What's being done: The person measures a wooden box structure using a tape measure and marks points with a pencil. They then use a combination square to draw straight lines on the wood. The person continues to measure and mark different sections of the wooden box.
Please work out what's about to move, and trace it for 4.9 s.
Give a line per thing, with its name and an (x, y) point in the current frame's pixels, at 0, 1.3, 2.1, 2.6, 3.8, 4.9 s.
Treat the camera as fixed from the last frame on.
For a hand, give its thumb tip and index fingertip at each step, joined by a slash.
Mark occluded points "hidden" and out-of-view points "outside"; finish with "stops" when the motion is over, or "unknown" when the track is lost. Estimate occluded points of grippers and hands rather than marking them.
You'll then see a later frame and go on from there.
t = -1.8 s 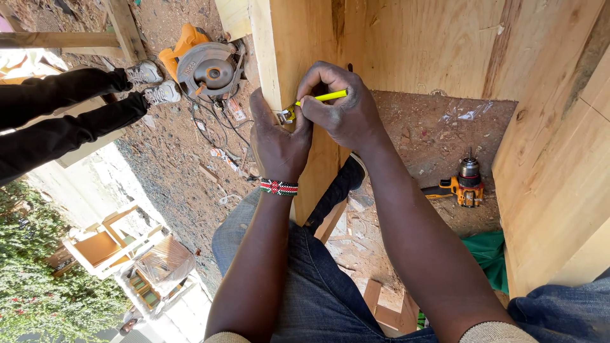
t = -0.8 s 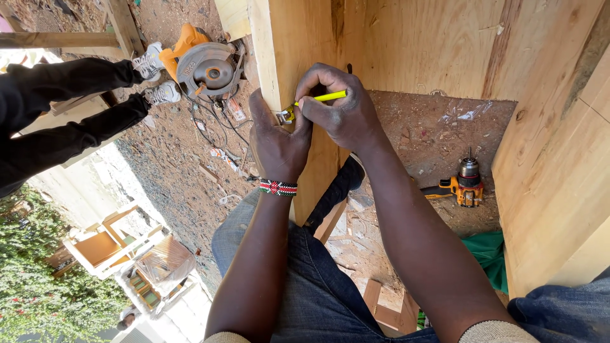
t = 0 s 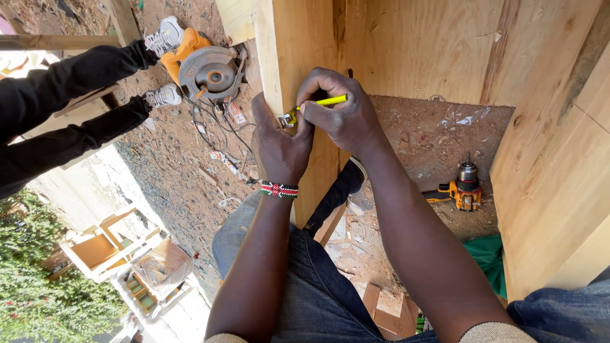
yellow and black tape measure: (290, 118) (321, 107) (437, 240) (446, 281) (570, 120) (548, 124)
yellow pencil: (325, 102) hidden hidden (520, 326) outside outside
left hand: (299, 106)/(271, 89) (294, 107)/(270, 87) (449, 222)/(465, 211) (464, 270)/(464, 275) (607, 125)/outside (607, 131)/(585, 127)
right hand: (304, 107)/(295, 103) (320, 115)/(317, 90) (409, 250)/(444, 232) (464, 315)/(507, 271) outside outside

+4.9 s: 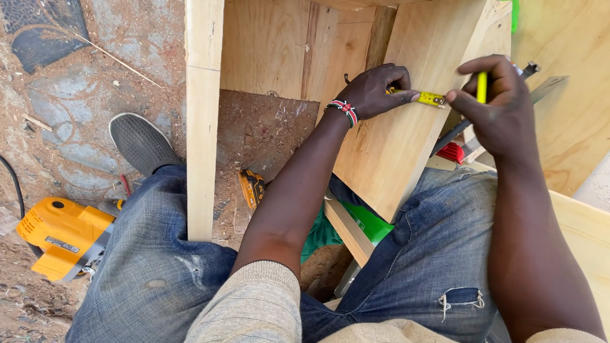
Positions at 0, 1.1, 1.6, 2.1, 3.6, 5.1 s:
yellow and black tape measure: (396, 91) (388, 95) (387, 97) (388, 96) (386, 96) (372, 90)
yellow pencil: (481, 88) (444, 128) (439, 128) (432, 125) stops
left hand: (416, 95)/(402, 95) (411, 100)/(392, 94) (414, 102)/(389, 94) (415, 103)/(386, 93) (412, 102)/(384, 94) (396, 84)/(373, 92)
right hand: (450, 94)/(464, 74) (438, 115)/(449, 115) (433, 113)/(443, 114) (425, 114)/(437, 116) stops

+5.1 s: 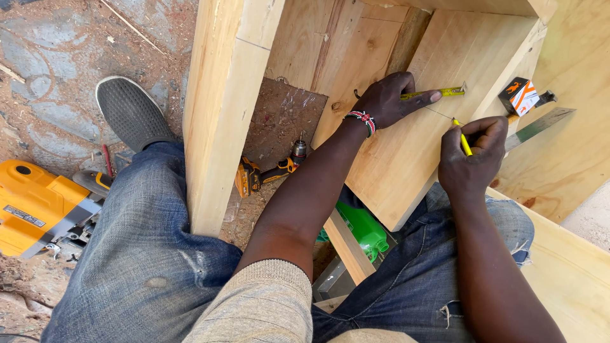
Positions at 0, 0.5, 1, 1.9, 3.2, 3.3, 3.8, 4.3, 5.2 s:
yellow and black tape measure: (404, 96) (406, 96) (373, 98) (253, 127) (255, 135) (255, 135) (255, 135) (255, 135) hidden
yellow pencil: (463, 139) (461, 144) (471, 143) (514, 136) (533, 162) (527, 151) (531, 136) (520, 163) (520, 163)
left hand: (437, 95)/(405, 99) (437, 92)/(403, 99) (403, 94)/(368, 99) (297, 104)/(278, 93) outside outside outside outside outside
right hand: (458, 129)/(470, 134) (456, 135)/(467, 137) (461, 133)/(474, 138) (496, 117)/(513, 124) (517, 156)/(526, 142) (509, 150)/(518, 135) (490, 137)/(508, 127) (469, 200)/(493, 156) (300, 224)/(295, 210)

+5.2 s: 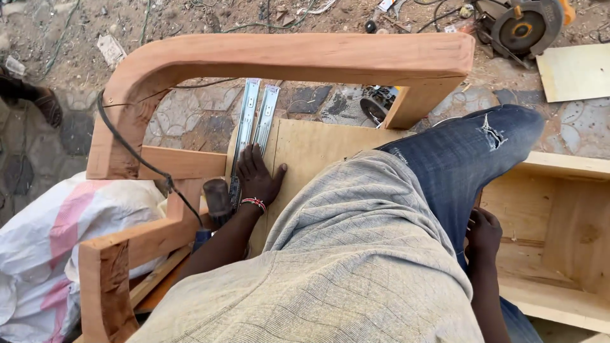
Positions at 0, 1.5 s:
metal drawer slide: (244, 133) (251, 85)
left hand: (285, 166)/(254, 145) (257, 79)/(251, 86)
right hand: (474, 211)/(476, 209) (511, 214)/(513, 212)

